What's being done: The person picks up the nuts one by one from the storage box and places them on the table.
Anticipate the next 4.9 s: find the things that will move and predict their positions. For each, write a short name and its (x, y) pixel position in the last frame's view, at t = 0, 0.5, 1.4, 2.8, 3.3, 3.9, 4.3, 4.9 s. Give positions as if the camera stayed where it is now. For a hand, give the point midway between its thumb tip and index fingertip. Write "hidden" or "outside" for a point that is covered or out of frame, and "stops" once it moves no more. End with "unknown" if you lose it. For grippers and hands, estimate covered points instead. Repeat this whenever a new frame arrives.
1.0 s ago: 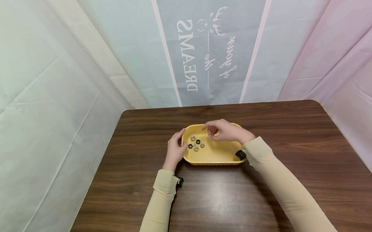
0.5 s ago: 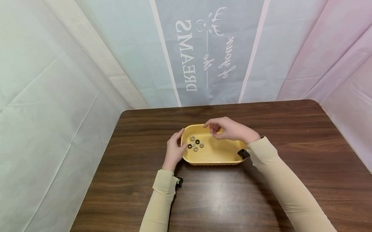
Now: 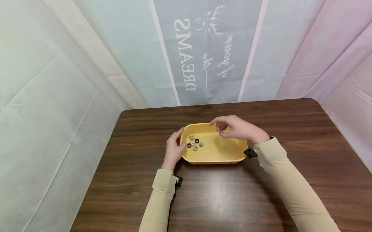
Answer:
small silver nut: (220, 133) (228, 135) (245, 138) (260, 144) (262, 146) stops
right hand: (218, 130) (226, 132) (245, 136) (263, 142) (265, 144) stops

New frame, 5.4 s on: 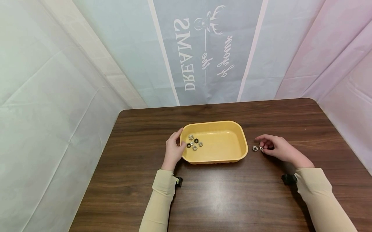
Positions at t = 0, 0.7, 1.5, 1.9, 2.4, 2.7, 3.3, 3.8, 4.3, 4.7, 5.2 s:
right hand: (263, 146) (266, 146) (267, 144) (265, 142) (261, 138) (256, 137) (243, 136) (232, 136) (221, 132) (215, 132) (208, 132)

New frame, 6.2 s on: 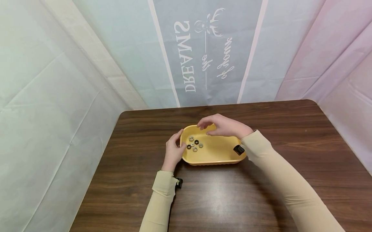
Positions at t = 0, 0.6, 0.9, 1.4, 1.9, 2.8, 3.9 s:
right hand: (205, 132) (204, 133) (204, 136) (202, 137) (201, 141) (202, 145) (202, 146)

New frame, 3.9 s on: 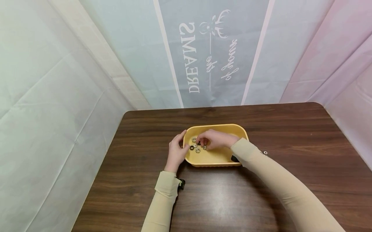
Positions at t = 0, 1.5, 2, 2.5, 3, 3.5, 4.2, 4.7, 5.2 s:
large silver nut: (205, 148) (206, 142) (209, 140) (212, 135) (217, 132) (221, 130) (229, 132) (236, 134) (242, 135)
right hand: (205, 147) (206, 141) (208, 138) (212, 134) (216, 130) (222, 128) (229, 129) (236, 132) (243, 133)

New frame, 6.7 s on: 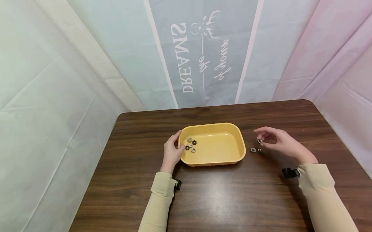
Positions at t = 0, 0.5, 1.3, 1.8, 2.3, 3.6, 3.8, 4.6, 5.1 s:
large silver nut: (260, 142) (265, 145) (267, 148) stops
right hand: (263, 140) (267, 143) (268, 146) (269, 146) (269, 146) (268, 147) (268, 147) (265, 142) (258, 140)

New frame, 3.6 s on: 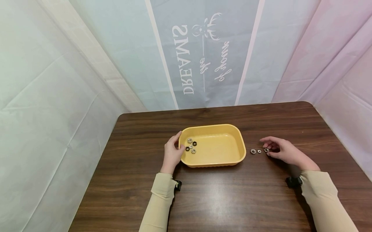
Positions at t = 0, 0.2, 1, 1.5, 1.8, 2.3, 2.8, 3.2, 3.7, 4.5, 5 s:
right hand: (268, 148) (268, 148) (265, 144) (258, 141) (251, 141) (239, 140) (227, 138) (218, 137) (208, 135) (201, 137) (198, 141)

